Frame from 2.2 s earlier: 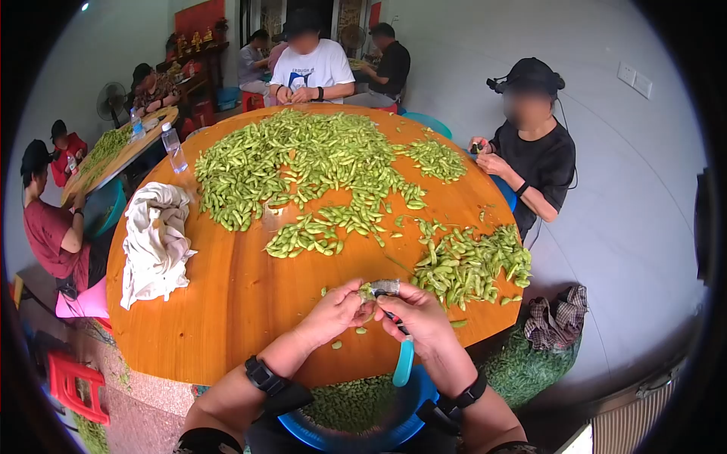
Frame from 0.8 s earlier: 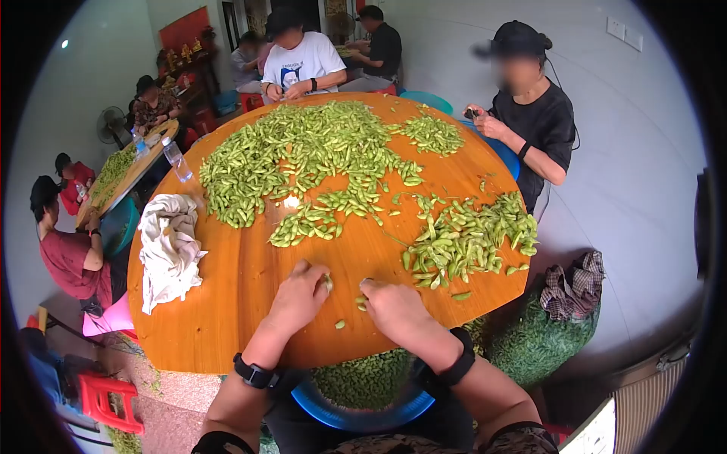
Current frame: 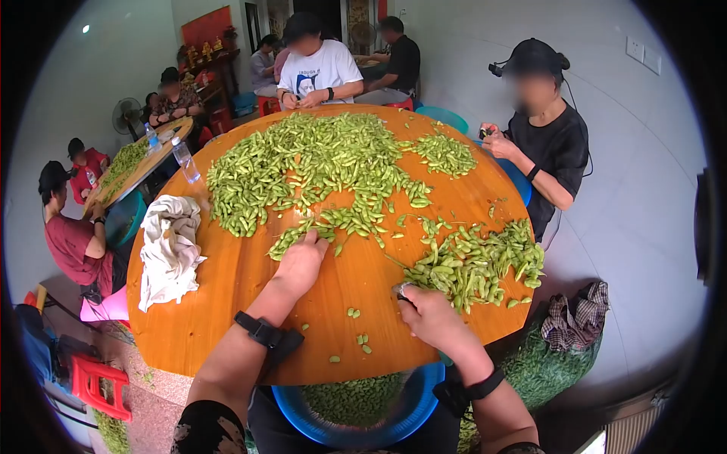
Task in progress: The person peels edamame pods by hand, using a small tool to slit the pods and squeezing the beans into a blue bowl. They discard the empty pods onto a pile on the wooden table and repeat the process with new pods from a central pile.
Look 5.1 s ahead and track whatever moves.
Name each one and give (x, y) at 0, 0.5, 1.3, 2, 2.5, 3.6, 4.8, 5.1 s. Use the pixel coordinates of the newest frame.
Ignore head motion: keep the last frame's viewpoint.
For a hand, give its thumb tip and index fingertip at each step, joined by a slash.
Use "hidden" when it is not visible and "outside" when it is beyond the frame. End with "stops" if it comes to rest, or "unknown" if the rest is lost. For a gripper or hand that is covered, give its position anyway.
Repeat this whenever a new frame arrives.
small teal-handled slitting tool: (406, 301) (390, 324) (390, 330) (390, 326) (389, 327) (388, 322) (385, 324) (393, 326)
left hand: (313, 257)/(322, 253) (351, 290)/(361, 274) (352, 288)/(364, 277) (350, 287)/(357, 269) (345, 293)/(352, 267) (350, 282)/(360, 278) (347, 287)/(356, 270) (354, 279)/(361, 268)
right hand: (402, 304)/(401, 298) (367, 288)/(362, 295) (368, 291)/(361, 289) (364, 291)/(358, 288) (360, 292)/(356, 293) (362, 284)/(357, 284) (361, 287)/(358, 288) (363, 281)/(358, 276)

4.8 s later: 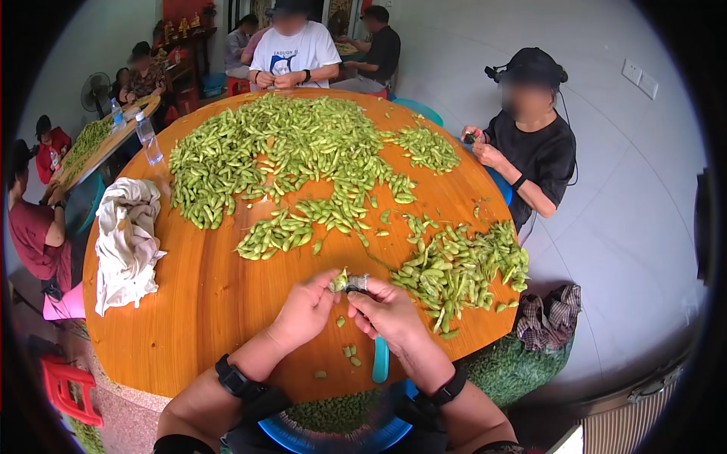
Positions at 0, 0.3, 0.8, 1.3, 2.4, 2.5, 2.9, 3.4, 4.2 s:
small teal-handled slitting tool: (379, 336) (389, 337) (386, 331) (379, 342) (392, 333) (391, 333) (382, 337) (439, 328) (412, 341)
green edamame pod: (342, 279) (343, 278) (349, 276) (337, 281) (352, 291) (352, 290) (348, 295) hidden hidden
left hand: (332, 292)/(341, 273) (342, 285)/(348, 271) (331, 287)/(339, 281) (343, 286)/(344, 288) (354, 306)/(351, 306) (351, 303)/(349, 302) (342, 301)/(348, 299) (337, 309)/(337, 302) (358, 300)/(366, 284)
right hand: (351, 294)/(346, 295) (353, 287)/(347, 281) (357, 288)/(353, 288) (348, 296)/(342, 295) (360, 291)/(364, 297) (359, 291)/(362, 296) (351, 297)/(355, 301) (422, 285)/(421, 291) (383, 303)/(375, 305)

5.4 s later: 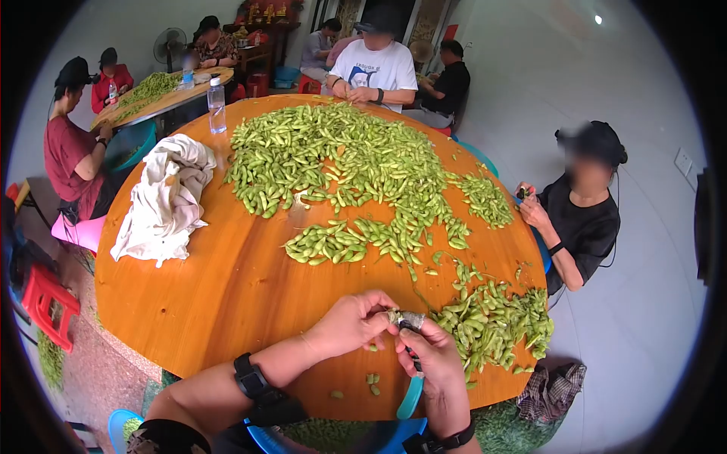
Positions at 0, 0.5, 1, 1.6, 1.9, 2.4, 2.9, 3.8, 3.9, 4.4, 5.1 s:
small teal-handled slitting tool: (417, 373) (425, 387) (456, 385) (427, 385) (422, 393) (419, 402) (428, 398) (459, 393) (462, 391) (462, 393) (447, 396)
green edamame pod: (392, 314) (398, 333) hidden hidden hidden hidden hidden hidden hidden hidden hidden
green edamame pod: hidden hidden hidden (396, 324) (395, 336) (396, 344) (401, 336) hidden hidden hidden hidden
green edamame pod: hidden hidden hidden hidden hidden hidden hidden (399, 329) (399, 329) (433, 370) (412, 327)
left hand: (389, 320)/(395, 318) (380, 332)/(384, 325) (361, 266)/(358, 259) (386, 337)/(402, 320) (382, 341)/(399, 316) (389, 347)/(409, 319) (395, 346)/(411, 338) (346, 332)/(355, 322) (299, 318)/(303, 300) (424, 389)/(434, 379) (408, 332)/(419, 323)
right hand: (404, 332)/(398, 326) (405, 346)/(401, 343) (449, 344)/(443, 343) (413, 342)/(407, 349) (404, 349)/(399, 355) (402, 355)/(395, 349) (411, 355)/(406, 350) (456, 351)/(450, 345) (457, 351)/(451, 346) (460, 352)/(453, 348) (435, 353)/(428, 348)

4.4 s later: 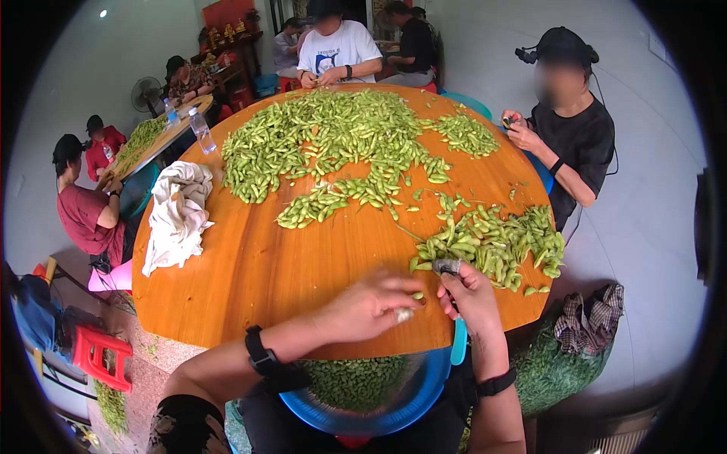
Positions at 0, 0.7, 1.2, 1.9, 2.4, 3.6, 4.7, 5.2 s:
small teal-handled slitting tool: (459, 319) (438, 322) (421, 330) (418, 328) (415, 329) (410, 321) (466, 321) (422, 320)
green edamame pod: (417, 296) (389, 258) (392, 271) (389, 271) (387, 269) (383, 265) hidden hidden
left hand: (407, 314)/(417, 303) (382, 262)/(393, 252) (376, 284)/(396, 257) (375, 281)/(391, 261) (377, 279)/(390, 259) (375, 265)/(387, 260) (321, 224)/(326, 214) (377, 260)/(389, 254)
right hand: (445, 276)/(437, 273) (414, 278)/(408, 275) (398, 287)/(396, 293) (397, 281)/(393, 286) (393, 281)/(389, 284) (388, 273)/(380, 270) (445, 275)/(444, 267) (393, 275)/(388, 281)

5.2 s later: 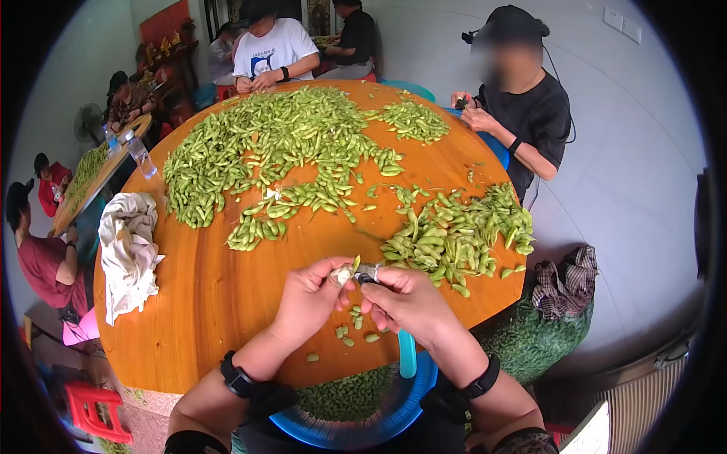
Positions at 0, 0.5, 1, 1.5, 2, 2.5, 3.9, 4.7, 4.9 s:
small teal-handled slitting tool: (404, 330) (395, 333) (400, 342) (436, 319) (465, 312) (437, 320) (393, 338) stops
green edamame pod: (356, 264) (349, 271) (348, 269) (391, 260) hidden hidden hidden hidden hidden
left hand: (342, 273)/(354, 263) (342, 288)/(347, 263) (344, 274)/(354, 268) (338, 310)/(346, 287) (272, 217)/(276, 211) (271, 231)/(277, 220) (336, 297)/(350, 263) (338, 290)/(356, 267) (338, 285)/(357, 269)
right hand: (363, 288)/(359, 296) (357, 288)/(352, 290) (359, 290)/(351, 285) (408, 274)/(401, 274) (440, 274)/(441, 275) (398, 282)/(396, 276) (355, 298)/(350, 300) (358, 292)/(353, 295) (360, 290)/(355, 294)

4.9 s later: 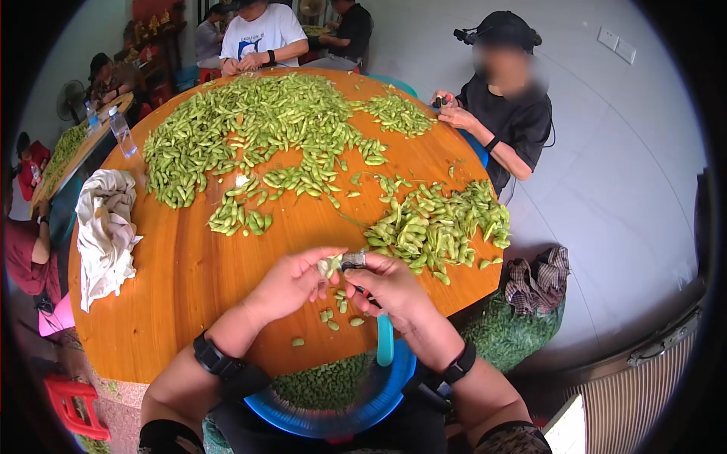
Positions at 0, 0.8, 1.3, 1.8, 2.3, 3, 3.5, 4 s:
small teal-handled slitting tool: (383, 317) (388, 311) (382, 324) (377, 319) (382, 328) (411, 302) (389, 312) (377, 310)
green edamame pod: (334, 263) (345, 249) (338, 253) (341, 255) (334, 268) hidden hidden hidden
green edamame pod: hidden hidden hidden hidden hidden (288, 227) (336, 258) (329, 258)
left hand: (326, 268)/(344, 253) (331, 262)/(339, 250) (322, 274)/(330, 255) (329, 266)/(337, 263) (320, 273)/(327, 265) (278, 230)/(282, 222) (330, 273)/(339, 250) (326, 266)/(334, 253)
right hand: (348, 273)/(343, 276) (356, 262)/(351, 259) (342, 273)/(336, 273) (349, 268)/(342, 268) (345, 283)/(341, 287) (377, 260)/(371, 260) (350, 272)/(346, 277) (342, 267)/(335, 268)

